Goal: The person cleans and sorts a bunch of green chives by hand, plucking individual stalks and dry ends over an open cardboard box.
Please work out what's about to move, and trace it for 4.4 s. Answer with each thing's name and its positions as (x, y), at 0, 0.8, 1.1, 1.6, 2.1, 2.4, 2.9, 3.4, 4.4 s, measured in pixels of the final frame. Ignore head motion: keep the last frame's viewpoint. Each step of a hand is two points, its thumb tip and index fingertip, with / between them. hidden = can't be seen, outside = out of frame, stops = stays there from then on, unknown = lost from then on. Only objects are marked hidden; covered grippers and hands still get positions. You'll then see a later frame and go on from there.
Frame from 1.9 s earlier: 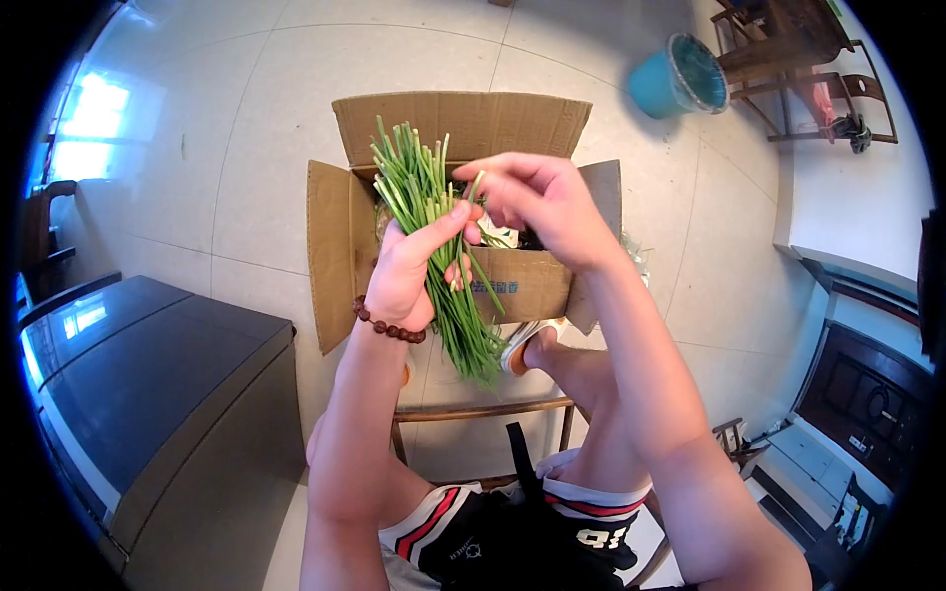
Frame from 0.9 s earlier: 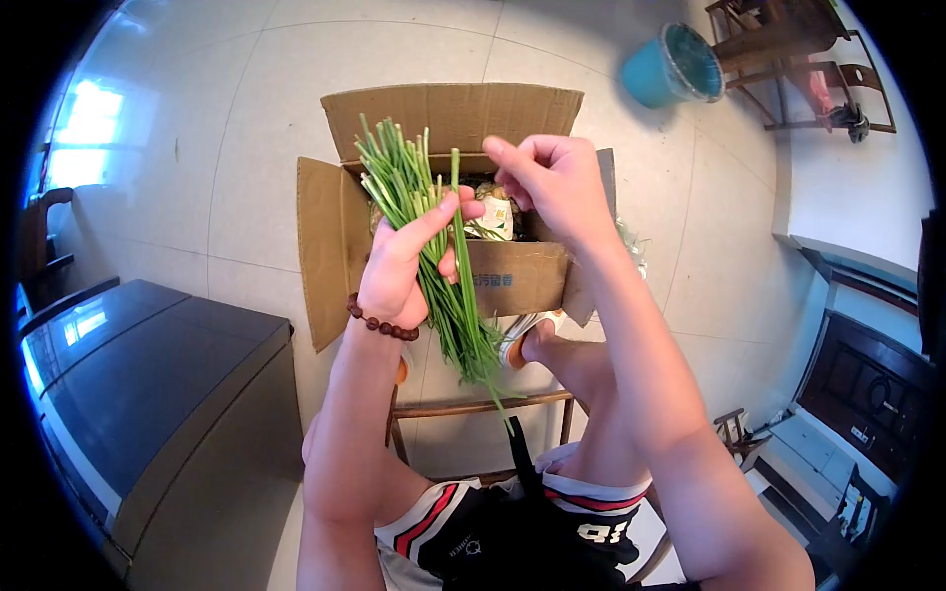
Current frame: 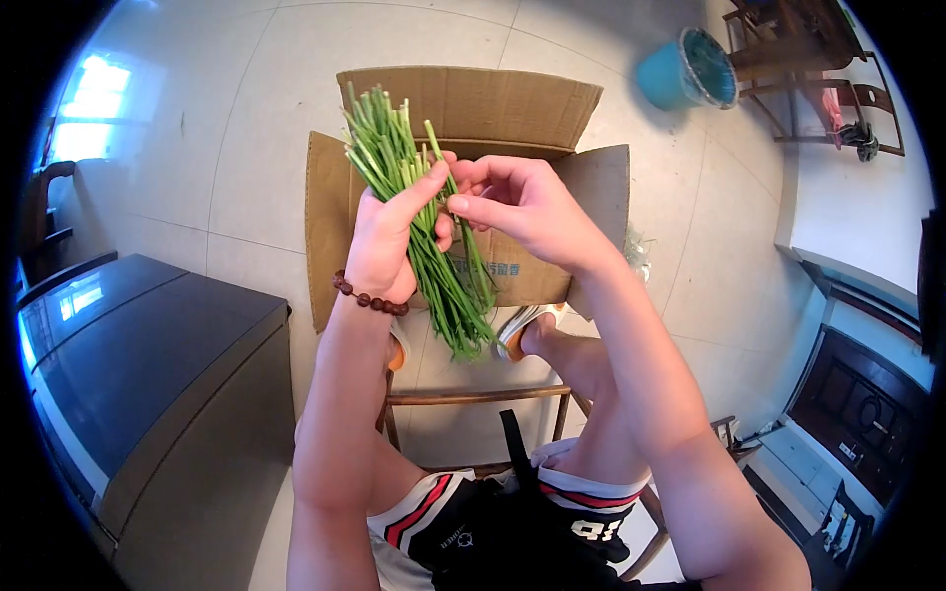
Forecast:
bunch of green chives: (415, 222) (355, 241) (385, 239) (442, 223) (459, 216) (450, 221) (429, 222) stops
single chive stalk: hidden hidden hidden (469, 194) (489, 199) (482, 194) (461, 199) stops
left hand: (436, 166)/(448, 159) (379, 199)/(379, 191) (418, 210)/(420, 203) (466, 186)/(473, 185) (488, 182)/(489, 187) (479, 185)/(480, 187) (467, 189)/(458, 188) (459, 190)/(453, 192) (459, 195)/(453, 197)
right hand: (456, 196)/(451, 202) (406, 213)/(418, 208) (408, 185)/(406, 189) (482, 169)/(481, 163) (514, 140)/(509, 159) (504, 134)/(502, 152) (482, 141)/(478, 159) (495, 123)/(486, 152) (499, 123)/(490, 151)

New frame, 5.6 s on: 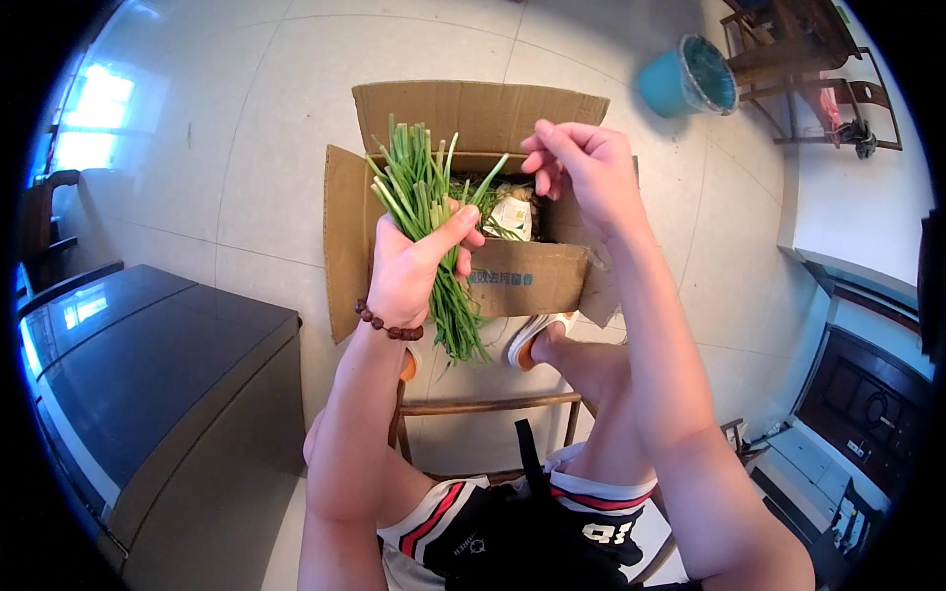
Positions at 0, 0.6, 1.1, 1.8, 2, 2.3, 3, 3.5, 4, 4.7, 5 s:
bunch of green chives: (430, 239) (386, 244) (318, 247) (392, 247) (419, 242) (442, 232) (455, 239) (434, 242) (426, 235) stops
single chive stalk: (469, 207) (508, 187) (516, 306) hidden hidden hidden hidden hidden hidden hidden hidden
single chive stalk: hidden hidden hidden hidden (439, 219) (475, 205) (488, 204) (486, 202) (472, 205) stops
left hand: (471, 212)/(462, 212) (401, 187)/(396, 194) (330, 194)/(328, 199) (424, 217)/(421, 218) (458, 220)/(453, 216) (475, 202)/(474, 200) (478, 205)/(484, 208) (462, 212)/(468, 210) (461, 210)/(462, 200) stops
right hand: (542, 125)/(526, 144) (606, 113)/(605, 130) (477, 257)/(504, 258) (437, 193)/(434, 197) (459, 177)/(454, 182) (503, 156)/(485, 169) (523, 167)/(502, 163) (540, 131)/(521, 134) (484, 174)/(472, 171) (541, 120)/(537, 130) (510, 178)/(504, 166)

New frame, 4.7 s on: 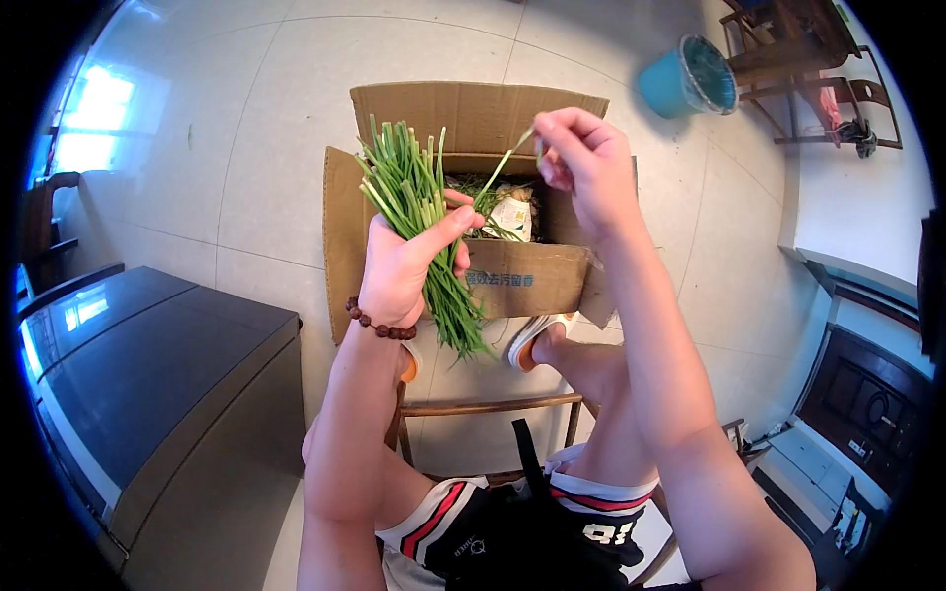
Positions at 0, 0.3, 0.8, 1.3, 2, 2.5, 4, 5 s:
bunch of green chives: (424, 236) (427, 234) (426, 236) (422, 235) (417, 242) (340, 246) (449, 247) (443, 240)
single chive stalk: (475, 202) (473, 204) (475, 204) (471, 205) (629, 118) (444, 284) hidden hidden
left hand: (464, 212)/(462, 199) (465, 210)/(462, 196) (467, 213)/(464, 197) (463, 214)/(458, 199) (454, 224)/(448, 214) (364, 201)/(358, 195) (482, 221)/(474, 217) (485, 219)/(479, 212)
right hand: (540, 121)/(536, 132) (509, 180)/(503, 168) (488, 197)/(486, 200) (477, 202)/(482, 201) (728, 103)/(715, 98) (432, 264)/(447, 267) (713, 106)/(692, 100) (508, 135)/(506, 145)

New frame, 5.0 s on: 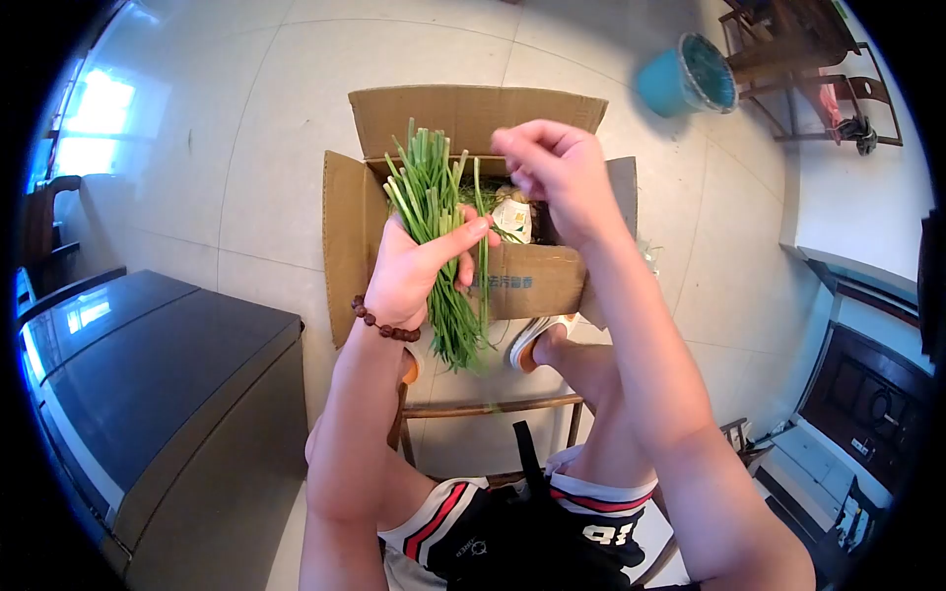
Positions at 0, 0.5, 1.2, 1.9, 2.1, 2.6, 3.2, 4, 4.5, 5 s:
bunch of green chives: (439, 245) (409, 248) (365, 244) (372, 251) (395, 249) (424, 245) (543, 578) outside outside outside
single chive stalk: (483, 266) (466, 217) (448, 279) hidden hidden hidden hidden hidden hidden hidden
single chive stalk: hidden hidden hidden hidden hidden (453, 216) (604, 561) hidden hidden hidden
left hand: (481, 223)/(474, 217) (439, 215)/(440, 209) (383, 195)/(390, 192) (401, 212)/(403, 208) (423, 221)/(420, 215) (457, 218)/(449, 215) (605, 566)/(604, 535) outside outside outside
right hand: (502, 139)/(502, 149) (512, 133)/(521, 154) (437, 234)/(452, 245) (435, 223)/(441, 216) (428, 196)/(425, 199) (475, 169)/(476, 170) (635, 565)/(629, 548) unknown

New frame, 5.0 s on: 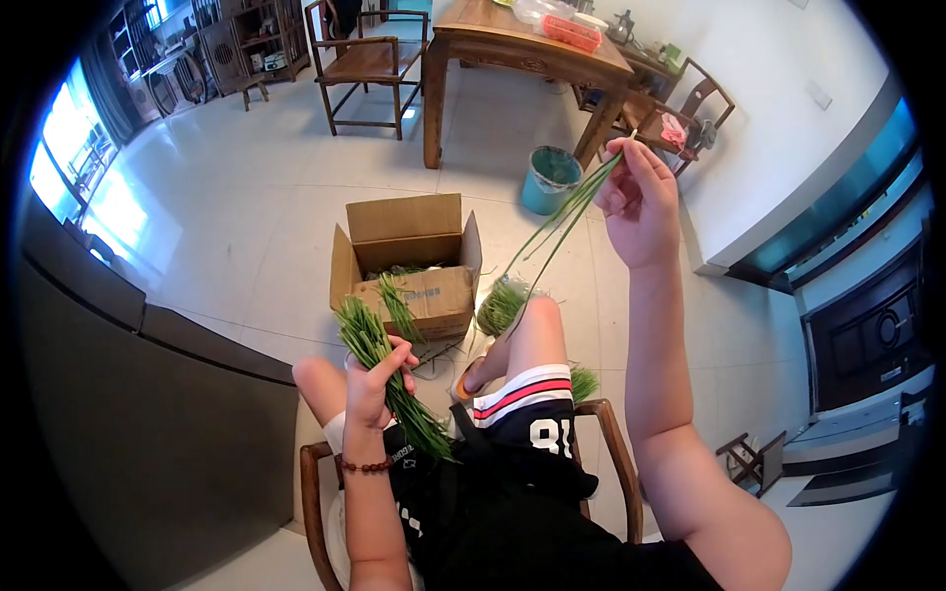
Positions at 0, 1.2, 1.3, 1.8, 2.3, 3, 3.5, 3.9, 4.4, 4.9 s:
bunch of green chives: (387, 375) (395, 290) (393, 289) (366, 287) (354, 283) (343, 281) (339, 278) (350, 271) (410, 292) (410, 293)
single chive stalk: (554, 229) (444, 293) (446, 297) (416, 280) (404, 279) (398, 280) (364, 263) (378, 256) (439, 288) (438, 295)
left hand: (404, 346)/(403, 344) (417, 239)/(423, 237) (415, 238)/(419, 236) (373, 227)/(374, 224) (347, 220)/(349, 216) (329, 212)/(338, 209) (319, 211)/(325, 203) (349, 211)/(355, 208) (443, 275)/(447, 269) (436, 275)/(440, 275)
right hand: (635, 145)/(612, 147) (452, 289)/(434, 310) (454, 293)/(434, 311) (469, 312)/(446, 331) (482, 339)/(458, 346) (488, 357)/(478, 364) (486, 354)/(482, 362) (468, 338)/(462, 337) (447, 255)/(440, 244) (443, 236)/(443, 245)

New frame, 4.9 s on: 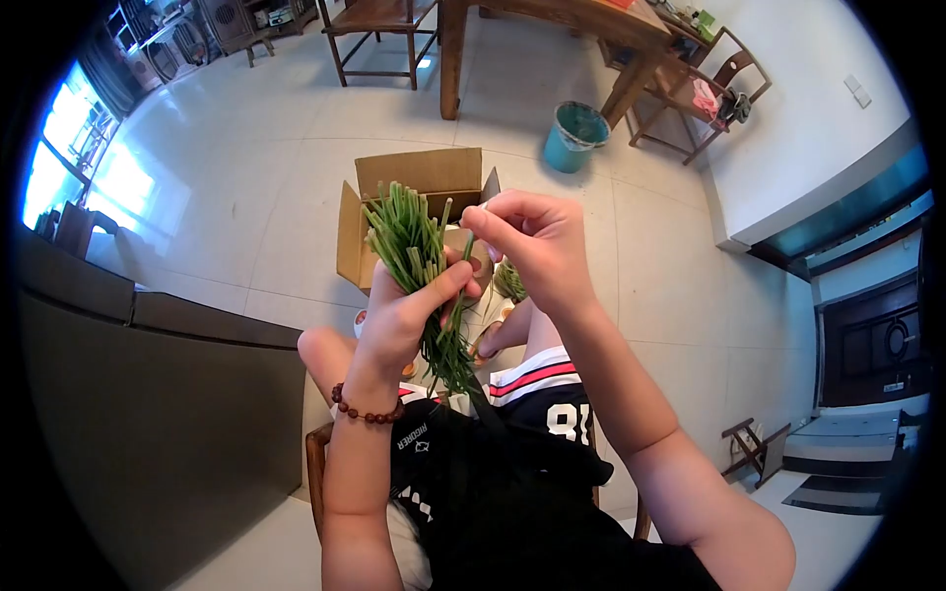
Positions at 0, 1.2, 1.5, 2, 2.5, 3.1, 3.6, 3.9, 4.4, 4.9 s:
bunch of green chives: (427, 284) (372, 209) (382, 196) (389, 198) (378, 194) (384, 191) (375, 194) (373, 191) (367, 195) (363, 197)
single chive stalk: (463, 288) (407, 254) hidden hidden hidden hidden hidden hidden hidden hidden
single chive stalk: hidden hidden (388, 180) (410, 164) (442, 168) (398, 188) (392, 184) (391, 183) (397, 181) (382, 188)
left hand: (461, 263)/(465, 261) (383, 184)/(386, 190) (393, 181)/(397, 184) (402, 186)/(404, 189) (382, 174)/(385, 178) (391, 170)/(397, 174) (373, 166)/(378, 170) (374, 165)/(378, 169) (363, 166)/(368, 169) (352, 167)/(356, 169)
right hand: (472, 214)/(471, 225) (403, 232)/(408, 231) (397, 165)/(394, 171) (426, 136)/(425, 139) (435, 137)/(436, 143) (400, 164)/(400, 174) (396, 183)/(396, 188) (397, 185)/(394, 185) (401, 175)/(400, 182) (408, 171)/(406, 178)

